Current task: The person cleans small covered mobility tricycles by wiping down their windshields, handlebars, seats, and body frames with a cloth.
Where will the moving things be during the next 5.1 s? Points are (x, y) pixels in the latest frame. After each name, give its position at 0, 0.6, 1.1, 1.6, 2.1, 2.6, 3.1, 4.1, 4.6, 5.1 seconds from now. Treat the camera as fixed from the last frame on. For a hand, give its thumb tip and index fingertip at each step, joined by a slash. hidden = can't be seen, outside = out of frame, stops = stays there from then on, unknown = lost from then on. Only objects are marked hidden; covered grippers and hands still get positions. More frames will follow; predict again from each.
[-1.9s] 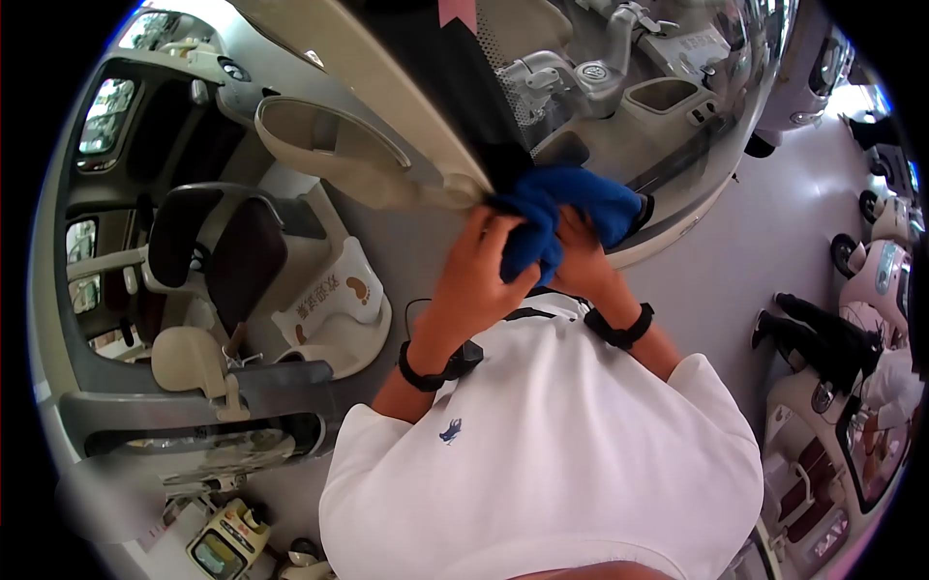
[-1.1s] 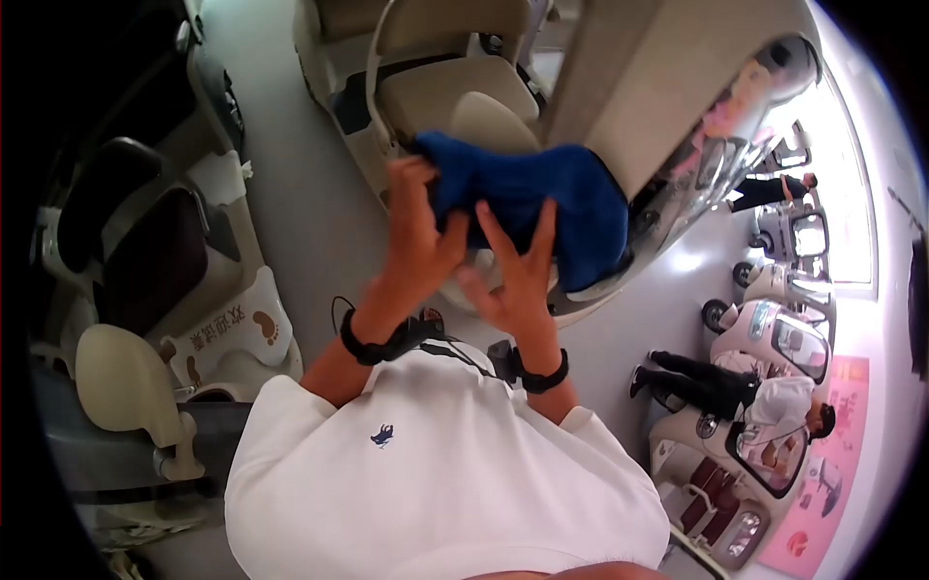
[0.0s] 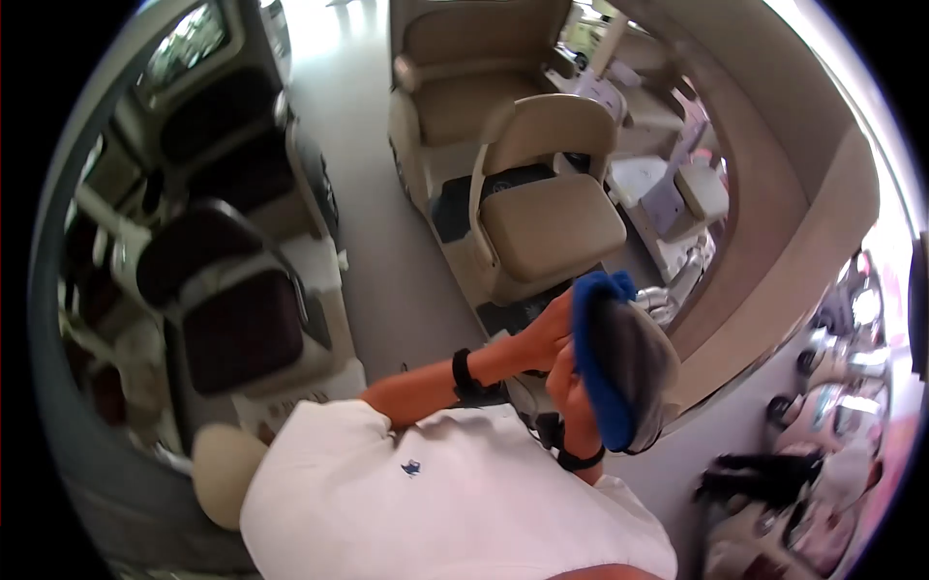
blue and gray cleaning cloth: (615, 355) (580, 348) (542, 188) (500, 148) (514, 105) (525, 118) (509, 109) (502, 117) (508, 114) (499, 131)
left hand: (600, 333)/(613, 299) (602, 320)/(614, 306) (520, 190)/(522, 185) (484, 147)/(476, 142) (501, 111)/(493, 105) (511, 121)/(507, 129) (495, 113)/(496, 119) (479, 145)/(483, 148) (491, 129)/(501, 104) (476, 154)/(484, 155)
right hand: (578, 340)/(587, 321) (550, 298)/(562, 281) (526, 179)/(555, 169) (495, 154)/(504, 135) (506, 110)/(505, 96) (519, 101)/(524, 95) (499, 109)/(503, 98) (493, 113)/(515, 98) (515, 108)/(527, 99) (486, 122)/(490, 116)

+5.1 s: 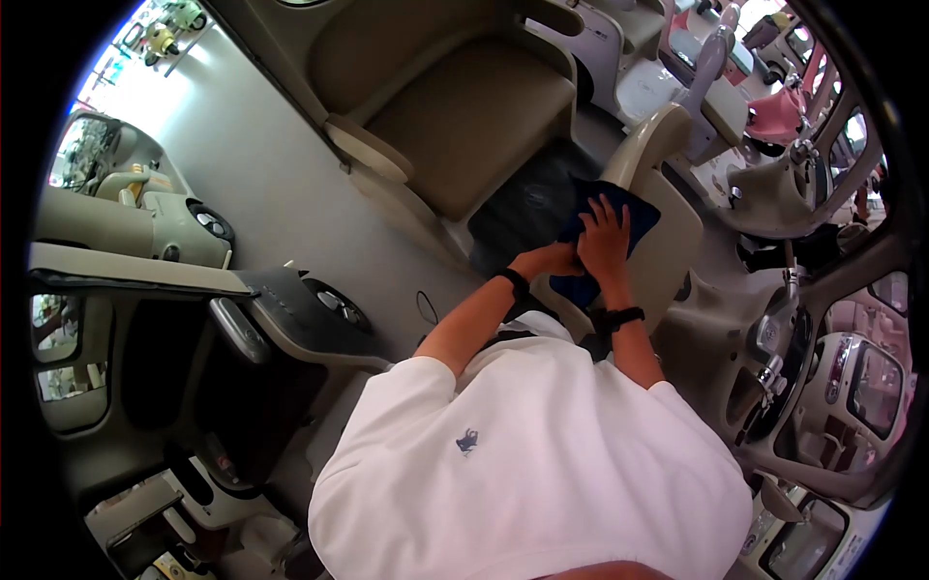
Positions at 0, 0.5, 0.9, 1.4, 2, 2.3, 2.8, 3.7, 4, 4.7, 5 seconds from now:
blue and gray cleaning cloth: (602, 229) (614, 181) (615, 181) (562, 272) (591, 214) (522, 237) (410, 148) (371, 144) (385, 158) (394, 161) (367, 139)
left hand: (583, 272)/(584, 258) (604, 203)/(601, 169) (600, 199)/(592, 186) (570, 275)/(565, 263) (572, 246)/(563, 214) (498, 241)/(496, 231) (388, 146)/(369, 138) (378, 154)/(356, 157) (394, 177)/(381, 182) (406, 173)/(390, 176) (382, 154)/(361, 154)
right hand: (588, 231)/(586, 213) (614, 168)/(622, 150) (607, 169)/(612, 152) (562, 263)/(561, 247) (579, 221)/(583, 208) (533, 224)/(544, 218) (434, 161)/(428, 135) (388, 164)/(391, 135) (402, 172)/(399, 153) (414, 184)/(408, 160) (386, 169)/(381, 146)

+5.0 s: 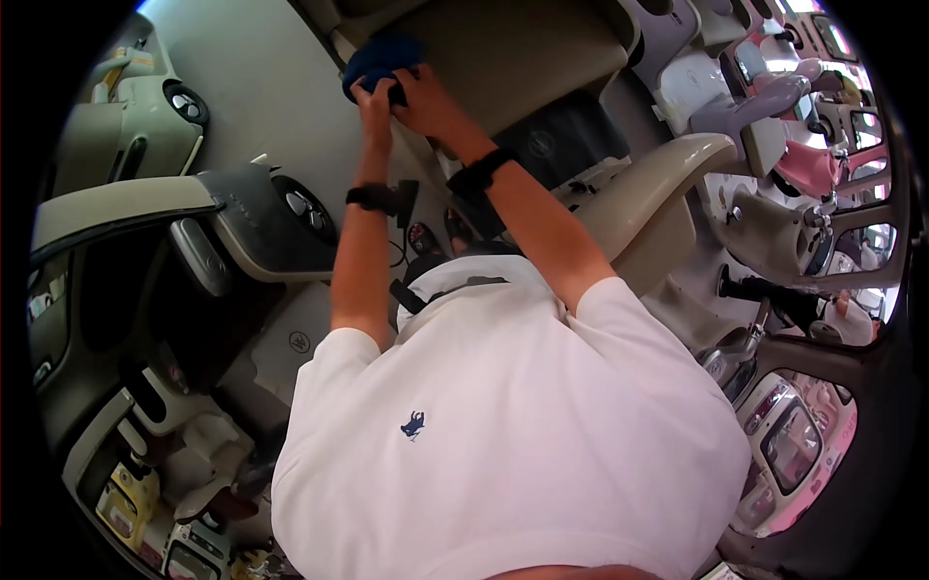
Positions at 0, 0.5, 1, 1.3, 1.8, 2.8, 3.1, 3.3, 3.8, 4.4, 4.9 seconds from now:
blue and gray cleaning cloth: (380, 64) (397, 87) (403, 89) (407, 103) (605, 206) (609, 237) (593, 260) (625, 248) (574, 252) (565, 265) (595, 219)
left hand: (395, 85)/(368, 75) (395, 117)/(393, 115) (390, 115)/(388, 110) (401, 130)/(403, 127) (590, 215)/(580, 197) (582, 265)/(593, 253) (572, 276)/(590, 261) (601, 262)/(620, 238) (557, 249)/(567, 231) (570, 257)/(574, 245) (609, 199)/(616, 201)
right hand: (395, 107)/(396, 77) (403, 130)/(398, 105) (403, 134)/(404, 120) (413, 144)/(417, 130) (596, 238)/(607, 219) (592, 274)/(613, 261) (573, 290)/(596, 270) (600, 280)/(627, 263) (556, 279)/(575, 262) (550, 289)/(575, 270) (585, 251)/(599, 235)

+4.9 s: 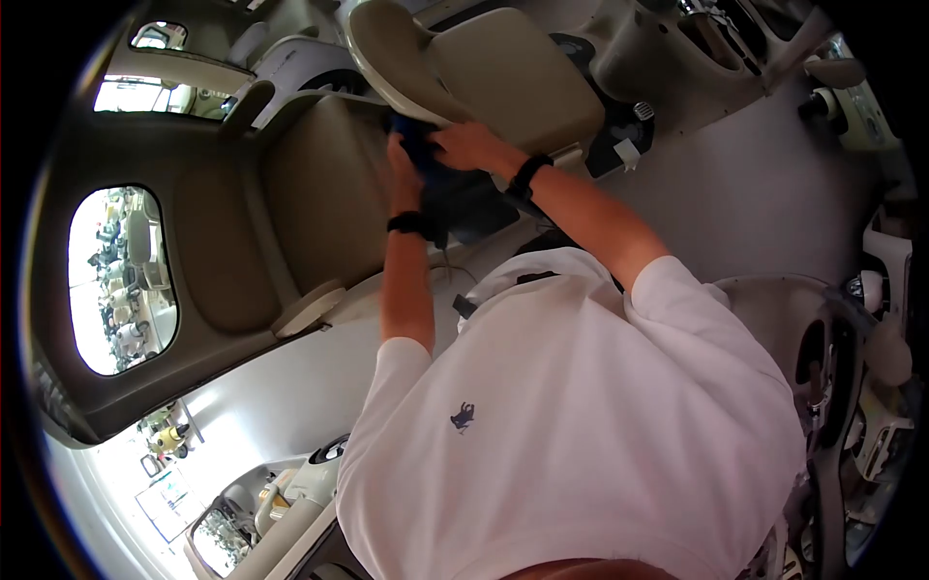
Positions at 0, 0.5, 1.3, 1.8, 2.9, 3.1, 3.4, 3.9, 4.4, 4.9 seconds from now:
blue and gray cleaning cloth: (418, 145) (443, 160) (556, 101) (701, 66) (705, 47) (712, 58) (709, 60) (709, 54) (721, 76) (679, 34)
left hand: (400, 132)/(410, 121) (430, 152)/(419, 126) (562, 126)/(548, 113) (706, 85)/(678, 70) (700, 25)/(698, 37) (706, 36)/(699, 46) (708, 39)/(700, 50) (701, 25)/(695, 42) (703, 55)/(693, 67) (658, 40)/(643, 46)
right hand: (441, 156)/(429, 141) (466, 173)/(447, 154) (570, 116)/(564, 109) (712, 74)/(718, 64) (715, 36)/(713, 41) (722, 47)/(722, 53) (716, 45)/(715, 49) (722, 41)/(716, 44) (737, 60)/(731, 55) (719, 38)/(716, 27)

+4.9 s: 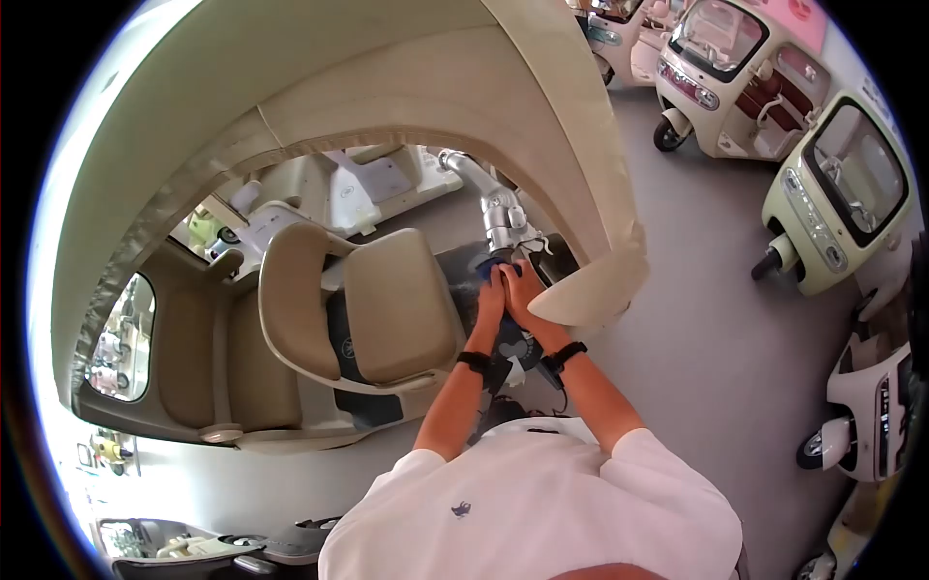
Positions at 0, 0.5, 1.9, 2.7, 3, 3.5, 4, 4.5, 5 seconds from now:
blue and gray cleaning cloth: (496, 270) (505, 291) (518, 303) (512, 306) (504, 303) (509, 289) (506, 306) (584, 354) (663, 235)
left hand: (495, 272)/(490, 277) (498, 286)/(507, 296) (522, 281)/(498, 272) (499, 283)/(503, 297) (476, 280)/(482, 289) (496, 270)/(498, 273) (497, 303)/(504, 303) (569, 340)/(559, 346) (676, 288)/(664, 266)
right hand: (505, 277)/(504, 263) (505, 298)/(504, 272) (531, 312)/(521, 287) (522, 299)/(518, 293) (516, 283)/(512, 273) (513, 289)/(520, 282) (517, 313)/(517, 285) (593, 338)/(583, 322) (660, 243)/(681, 206)

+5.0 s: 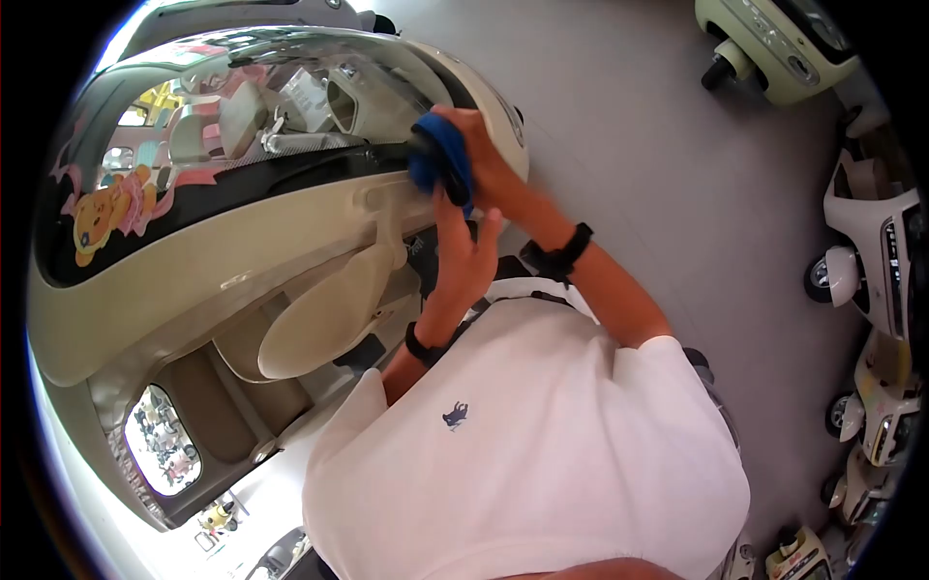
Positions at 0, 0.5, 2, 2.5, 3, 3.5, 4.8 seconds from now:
blue and gray cleaning cloth: (441, 157) (493, 149) (495, 130) (477, 90) (502, 133) (494, 105) (399, 48)
left hand: (490, 212)/(472, 185) (529, 173)/(496, 140) (505, 110)/(484, 126) (499, 75)/(467, 80) (536, 138)/(502, 141) (512, 98)/(488, 110) (419, 23)/(402, 53)
right hand: (443, 167)/(437, 114) (496, 158)/(502, 148) (515, 120)/(504, 118) (492, 84)/(484, 80) (522, 123)/(513, 118) (508, 96)/(493, 96) (432, 51)/(408, 53)

